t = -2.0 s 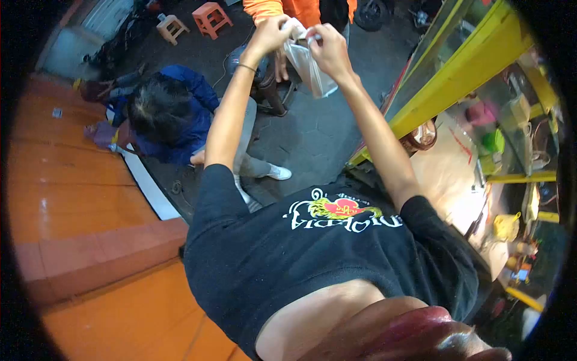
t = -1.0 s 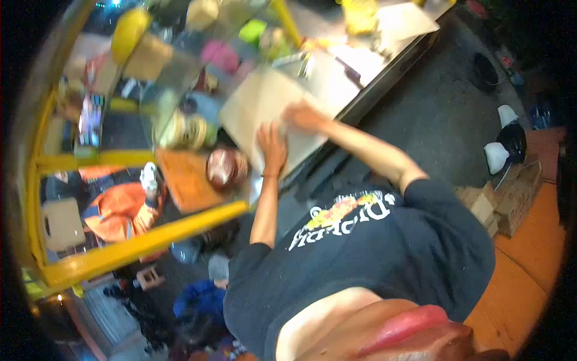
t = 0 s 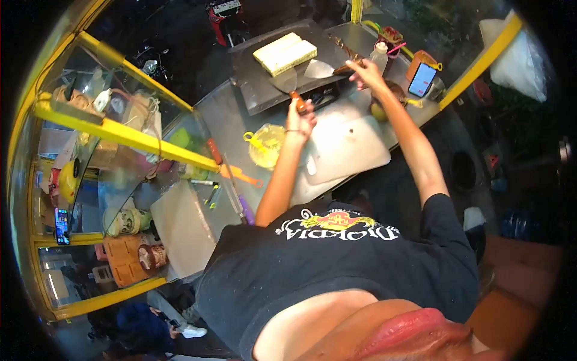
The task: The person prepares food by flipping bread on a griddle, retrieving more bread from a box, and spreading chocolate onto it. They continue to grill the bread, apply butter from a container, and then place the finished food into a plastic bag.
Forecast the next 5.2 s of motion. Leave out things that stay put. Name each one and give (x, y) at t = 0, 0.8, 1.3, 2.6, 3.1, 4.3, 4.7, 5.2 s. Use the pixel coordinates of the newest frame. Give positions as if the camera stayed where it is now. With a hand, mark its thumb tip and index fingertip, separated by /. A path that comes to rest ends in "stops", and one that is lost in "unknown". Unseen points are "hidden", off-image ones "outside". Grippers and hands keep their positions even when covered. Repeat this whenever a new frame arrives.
toasted bread: (285, 53) (291, 34) (295, 53) (300, 51) (291, 59) stops
metal spatula with orange-brown handle: (290, 88) (259, 49) (261, 73) (281, 79) (296, 97) stops
metal spatula with dark handle: (330, 69) (304, 9) (326, 44) (334, 56) (346, 67) stops
left hand: (294, 95)/(308, 99) (274, 59)/(279, 68) (274, 78)/(270, 88) (302, 86)/(296, 96) (329, 108)/(330, 106) (345, 226)/(345, 226) (345, 252)/(347, 251) (345, 261)/(347, 261)
right hand: (347, 61)/(352, 61) (327, 4)/(327, 2) (341, 39)/(340, 36) (356, 62)/(351, 54) (419, 74)/(414, 71) (429, 127)/(432, 112) (417, 108)/(419, 91) (414, 101)/(416, 87)

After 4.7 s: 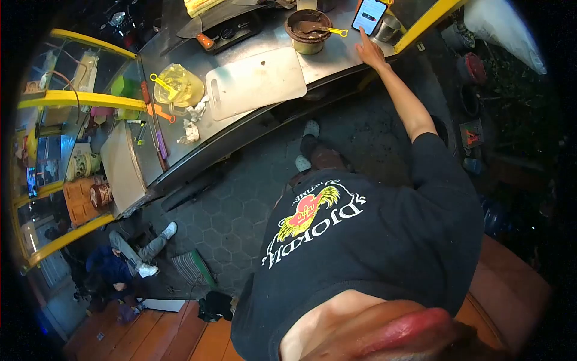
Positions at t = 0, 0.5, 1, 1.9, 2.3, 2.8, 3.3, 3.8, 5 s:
ridged white bread loaf: hidden hidden hidden hidden (59, 107) (59, 112) (146, 188) (240, 130) hidden
clear plastic bread wrapper: hidden hidden hidden hidden (59, 107) (59, 112) (146, 188) (240, 130) hidden
left hand: (267, 194)/(270, 194) (267, 205)/(270, 204) (265, 213)/(269, 213) (69, 160)/(70, 157) (68, 86)/(63, 87) (72, 97)/(73, 93) (132, 175)/(148, 161) (234, 108)/(242, 103) (402, 307)/(403, 306)
right hand: (356, 43)/(361, 25) (354, 36)/(360, 21) (356, 37)/(362, 21) (325, 140)/(329, 148) (276, 145)/(279, 153) (258, 170)/(261, 175) (269, 179)/(268, 181) (315, 263)/(312, 263) (353, 298)/(355, 292)

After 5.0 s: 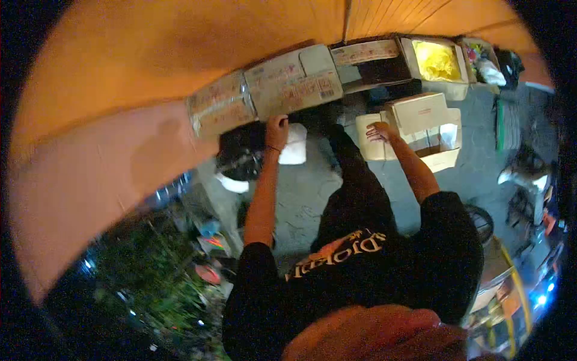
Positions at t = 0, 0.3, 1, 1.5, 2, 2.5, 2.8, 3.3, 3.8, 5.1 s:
wrapped white bread loaf: hidden hidden hidden hidden (365, 63) (373, 184) (367, 211) (398, 244) (459, 284) (489, 342)
wrapped white bread loaf: hidden hidden hidden hidden (381, 70) (397, 196) (389, 230) (401, 259) (445, 291) (477, 298)
wrapped white bread loaf: hidden hidden hidden hidden (349, 59) (347, 188) (339, 211) (398, 237) (481, 279) (500, 262)
left hand: (286, 119)/(284, 115) (299, 73)/(289, 62) (304, 76)/(292, 65) (302, 77)/(291, 66) (302, 76)/(291, 65) (338, 173)/(373, 183) (345, 202)/(374, 218) (402, 219)/(415, 244) (495, 276)/(481, 293) (512, 259)/(504, 262)
right hand: (369, 120)/(364, 123) (356, 72)/(351, 75) (343, 65)/(348, 58) (356, 61)/(359, 56) (367, 57)/(369, 60) (361, 232)/(361, 229) (335, 268)/(340, 263) (405, 285)/(412, 268) (474, 266)/(472, 254) (490, 347)/(495, 341)

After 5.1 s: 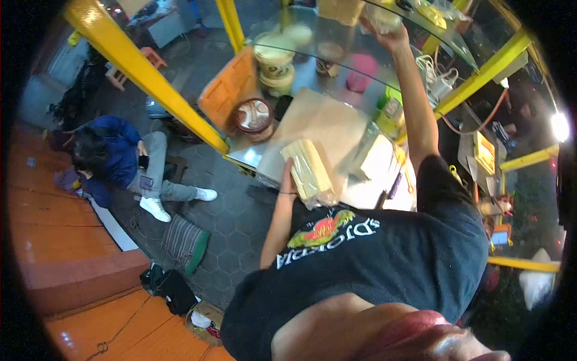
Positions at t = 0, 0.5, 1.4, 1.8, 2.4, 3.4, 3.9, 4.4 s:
wrapped white bread loaf: (385, 18) (379, 20) (369, 23) stops
wrapped white bread loaf: (372, 156) (372, 156) (372, 93) (392, 32) (386, 28) stops
wrapped white bread loaf: (309, 171) (305, 167) (302, 166) (304, 168) (323, 128) (407, 75) (403, 39) (415, 39)
left hand: (288, 156)/(301, 153) (288, 152)/(300, 151) (282, 151)/(297, 151) (282, 154)/(298, 151) (301, 109)/(317, 108) (323, 105)/(322, 93) (322, 150)/(312, 133) (318, 152)/(311, 139)
right hand: (394, 16)/(377, 10) (379, 152)/(394, 147) (386, 91)/(375, 84) (400, 10)/(418, 11) (356, 63)/(361, 47) (432, 74)/(418, 62) (420, 24)/(411, 19) (362, 243)/(352, 235)

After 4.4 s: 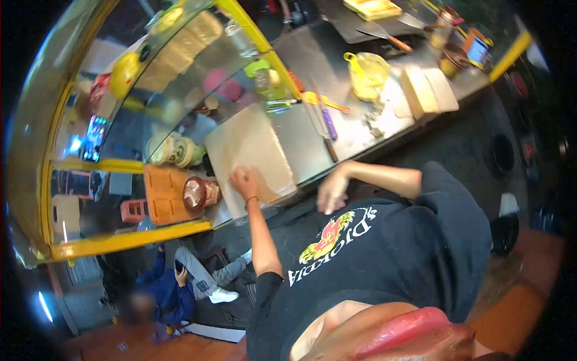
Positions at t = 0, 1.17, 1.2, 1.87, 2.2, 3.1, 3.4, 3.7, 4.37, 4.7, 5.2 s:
ridged white bread loaf: (418, 90) (430, 88) (431, 87) (428, 74) (424, 91) hidden hidden hidden hidden hidden hidden
clear plastic bread wrapper: (418, 90) (434, 89) (434, 88) (436, 77) (444, 85) hidden hidden hidden hidden hidden hidden
left hand: (250, 169)/(238, 166) (440, 70)/(440, 68) (441, 66)/(440, 64) (428, 54)/(435, 60) (420, 77)/(429, 81) unknown
right hand: (328, 206)/(322, 204) (448, 91)/(443, 85) (448, 88)/(444, 81) (441, 75)/(439, 62) (454, 74)/(449, 61) unknown

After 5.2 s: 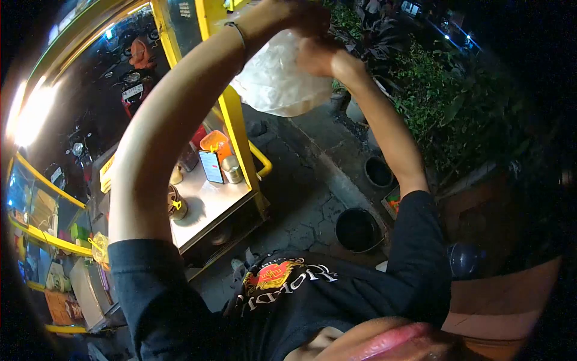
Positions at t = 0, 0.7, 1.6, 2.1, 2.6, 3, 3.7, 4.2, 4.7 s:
metal spatula with orange-brown handle: (108, 213) (108, 213) (108, 213) (102, 212) (92, 201) (81, 197) (74, 195) (59, 199) (61, 207)
metal spatula with dark handle: hidden hidden hidden (125, 182) (120, 150) (123, 166) (113, 175) (105, 157) (116, 165)
large white bag of plastic waste: (281, 74) (293, 79) (295, 89) stops
left hand: (315, 31)/(317, 32) (322, 33)/(317, 31) (134, 229)/(143, 240) (104, 220)/(112, 219) (99, 210)/(105, 215) (90, 203)/(94, 210) (89, 197)/(92, 204) (81, 204)/(85, 210) (89, 205)/(98, 212)
right hand: (302, 54)/(307, 51) (307, 53)/(299, 37) (200, 239)/(194, 237) (124, 185)/(131, 179) (120, 150)/(118, 146) (122, 154)/(124, 157) (111, 164)/(113, 166) (106, 159)/(106, 155) (113, 163)/(116, 160)

